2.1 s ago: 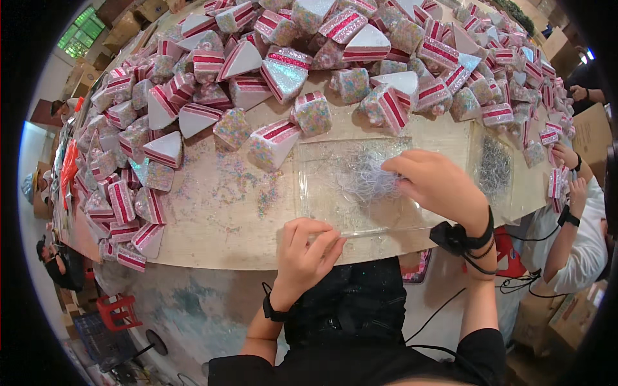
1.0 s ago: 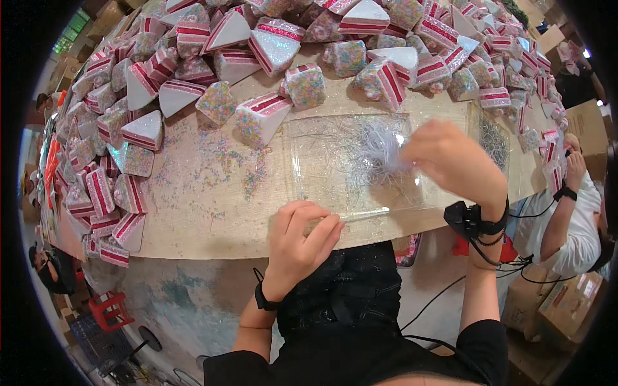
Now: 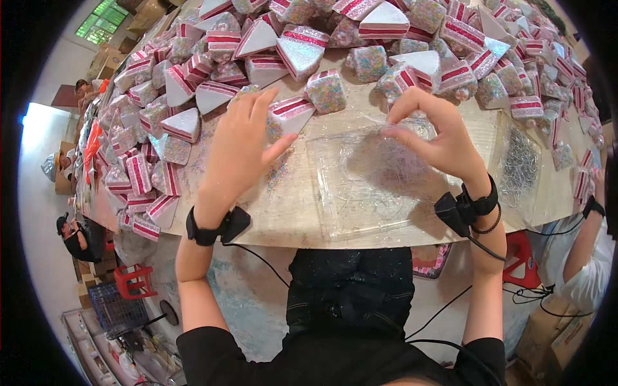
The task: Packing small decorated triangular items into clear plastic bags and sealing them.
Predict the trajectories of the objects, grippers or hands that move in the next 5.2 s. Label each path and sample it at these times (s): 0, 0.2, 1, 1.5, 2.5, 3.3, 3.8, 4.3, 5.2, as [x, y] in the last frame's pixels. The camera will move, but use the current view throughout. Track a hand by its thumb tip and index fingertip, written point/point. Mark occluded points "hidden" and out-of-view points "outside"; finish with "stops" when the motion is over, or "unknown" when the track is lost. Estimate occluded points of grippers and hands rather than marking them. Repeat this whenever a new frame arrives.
large bundle of silver strings: [394, 154] [395, 175] [404, 209] [385, 204] [401, 165] [384, 154] [364, 151] [386, 143] [596, 102]
left hand: [284, 130]/[277, 87] [318, 149]/[322, 116] [348, 184]/[348, 176] [338, 184]/[338, 176] [383, 215]/[387, 139] [358, 152]/[369, 158] [344, 137]/[349, 139] [331, 120]/[340, 118] [331, 127]/[338, 121]
right hand: [390, 137]/[393, 127] [399, 181]/[400, 175] [429, 201]/[426, 192] [412, 215]/[384, 176] [408, 152]/[403, 132] [495, 104]/[480, 108] [376, 191]/[368, 135] [420, 154]/[407, 134] [550, 77]/[530, 43]

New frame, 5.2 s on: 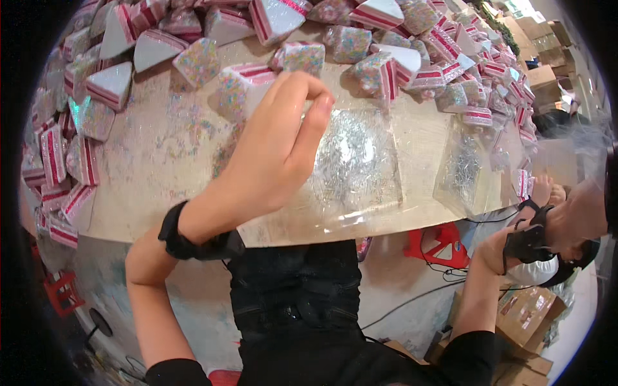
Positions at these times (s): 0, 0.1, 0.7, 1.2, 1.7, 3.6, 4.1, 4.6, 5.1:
large bundle of silver strings: [584, 150] [557, 125] [532, 116] [538, 157] [507, 152] hidden hidden hidden hidden
small bunch of silver strings: hidden hidden hidden hidden hidden [528, 159] [381, 131] [496, 124] [432, 130]
left hand: [321, 102]/[322, 97] [321, 99]/[322, 99] [319, 122]/[317, 129] [306, 184]/[312, 167] [299, 196]/[310, 173] [285, 223]/[283, 204] [283, 222]/[284, 207] [291, 233]/[292, 211] [289, 232]/[291, 209]
right hand: [551, 119]/[543, 90] [532, 116]/[517, 89] [563, 114]/[562, 105] [551, 154]/[550, 152] [530, 153]/[531, 150] [547, 127]/[541, 95] [387, 137]/[385, 117] [504, 126]/[501, 111] [460, 120]/[451, 109]

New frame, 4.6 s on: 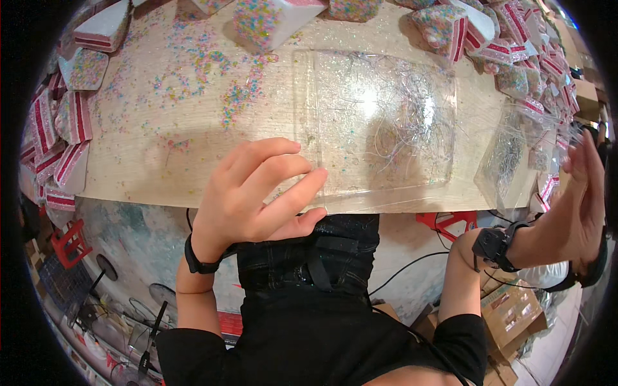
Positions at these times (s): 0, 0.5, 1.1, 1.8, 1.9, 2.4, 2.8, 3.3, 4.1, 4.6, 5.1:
small bunch of silver strings: [565, 140] [503, 118] [537, 144] [484, 135] [477, 135] [454, 132] [536, 148] [440, 135] [437, 145] [527, 176] [568, 195]
left hand: [314, 199]/[320, 176] [312, 198]/[319, 173] [310, 195]/[317, 173] [320, 222]/[329, 193] [320, 219]/[328, 191] [317, 218]/[321, 188] [313, 215]/[313, 189] [317, 213]/[322, 188] [314, 209]/[322, 183] [315, 208]/[324, 184] [311, 206]/[320, 182]
right hand: [572, 147]/[573, 130] [535, 120]/[530, 104] [562, 166]/[556, 151] unknown

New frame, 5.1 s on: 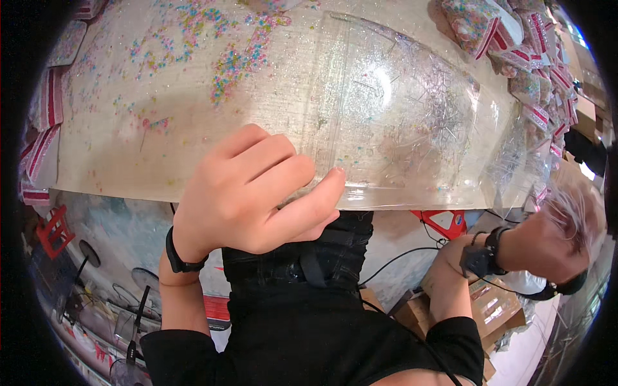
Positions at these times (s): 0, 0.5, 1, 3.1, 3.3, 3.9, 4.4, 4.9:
clear plastic tray: [398, 111] [403, 114] [406, 113] [401, 123] [406, 122] [382, 114] [368, 112] [383, 125]
small bunch of silver strings: [570, 212] [563, 163] [577, 180] [539, 138] [535, 146] [554, 175] hidden hidden
left hand: [317, 201]/[333, 175] [326, 204]/[332, 173] [324, 201]/[332, 169] [306, 188]/[326, 159] [310, 185]/[331, 157] [276, 176]/[296, 148] [266, 186]/[284, 153] [291, 187]/[296, 162]
right hand: [588, 219]/[584, 196] [596, 186]/[591, 171] [599, 211]/[600, 199] [552, 155]/[548, 149] [561, 150]/[550, 129] [560, 181]/[569, 184] [469, 199]/[481, 191] [418, 147]/[444, 117]

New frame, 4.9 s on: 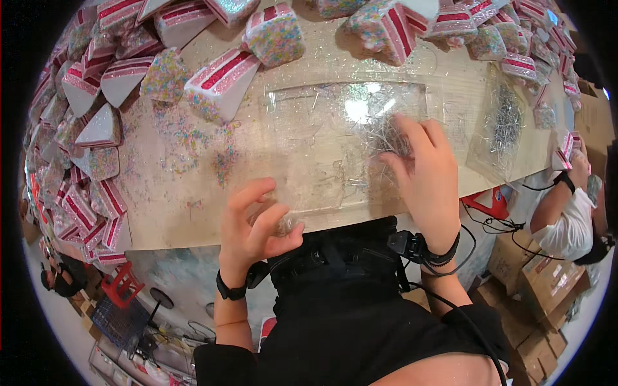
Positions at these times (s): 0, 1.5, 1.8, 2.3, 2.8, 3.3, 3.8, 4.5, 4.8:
clear plastic tray: [348, 152] [352, 147] [348, 144] [349, 138] [342, 139] [350, 139] stops
few thin silver strings: hidden [390, 140] [390, 128] [531, 150] hidden hidden hidden hidden [539, 220]
left hand: [293, 219]/[282, 205] [297, 218]/[293, 202] [295, 216]/[294, 201] [296, 215]/[295, 200] [292, 214]/[289, 198] [287, 212]/[284, 195] [290, 211]/[288, 195] stops
right hand: [387, 158]/[402, 122] [452, 157]/[446, 134] [421, 135]/[402, 107] [536, 154]/[547, 147] [585, 117]/[597, 120] [528, 83]/[533, 66] [387, 148]/[389, 136] [443, 149]/[447, 143] [520, 219]/[538, 205]

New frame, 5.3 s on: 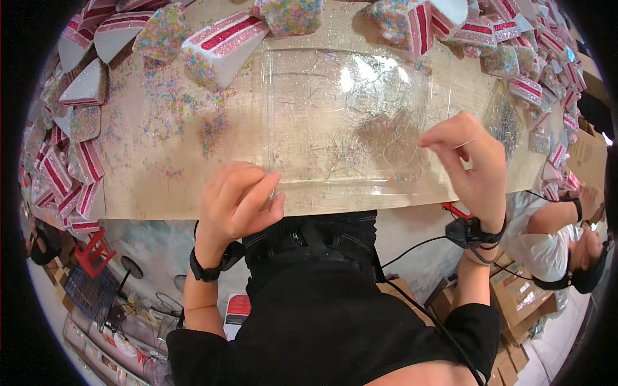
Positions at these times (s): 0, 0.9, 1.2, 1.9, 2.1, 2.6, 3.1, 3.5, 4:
clear plastic tray: [346, 121] [347, 128] [345, 123] [349, 129] [350, 138] [333, 136] [321, 139] stops
few thin silver strings: [425, 147] [451, 111] [434, 152] [475, 156] [505, 155] hidden hidden hidden hidden
loose tangle of silver strings: hidden hidden hidden hidden hidden [498, 161] [498, 161] [498, 161] [511, 156]
left hand: [268, 189]/[276, 174] [271, 190]/[273, 181] [270, 189]/[274, 179] [272, 191]/[280, 179] [268, 199]/[275, 188] [266, 204]/[260, 191] [252, 201]/[249, 187] [242, 200]/[242, 184] [241, 196]/[245, 181]
right hand: [437, 139]/[432, 130] [454, 113]/[459, 105] [453, 164]/[433, 130] [481, 160]/[479, 145] [496, 157]/[496, 145] [586, 147]/[588, 139] [503, 126]/[507, 111] [487, 180]/[504, 148] [504, 180]/[510, 179]

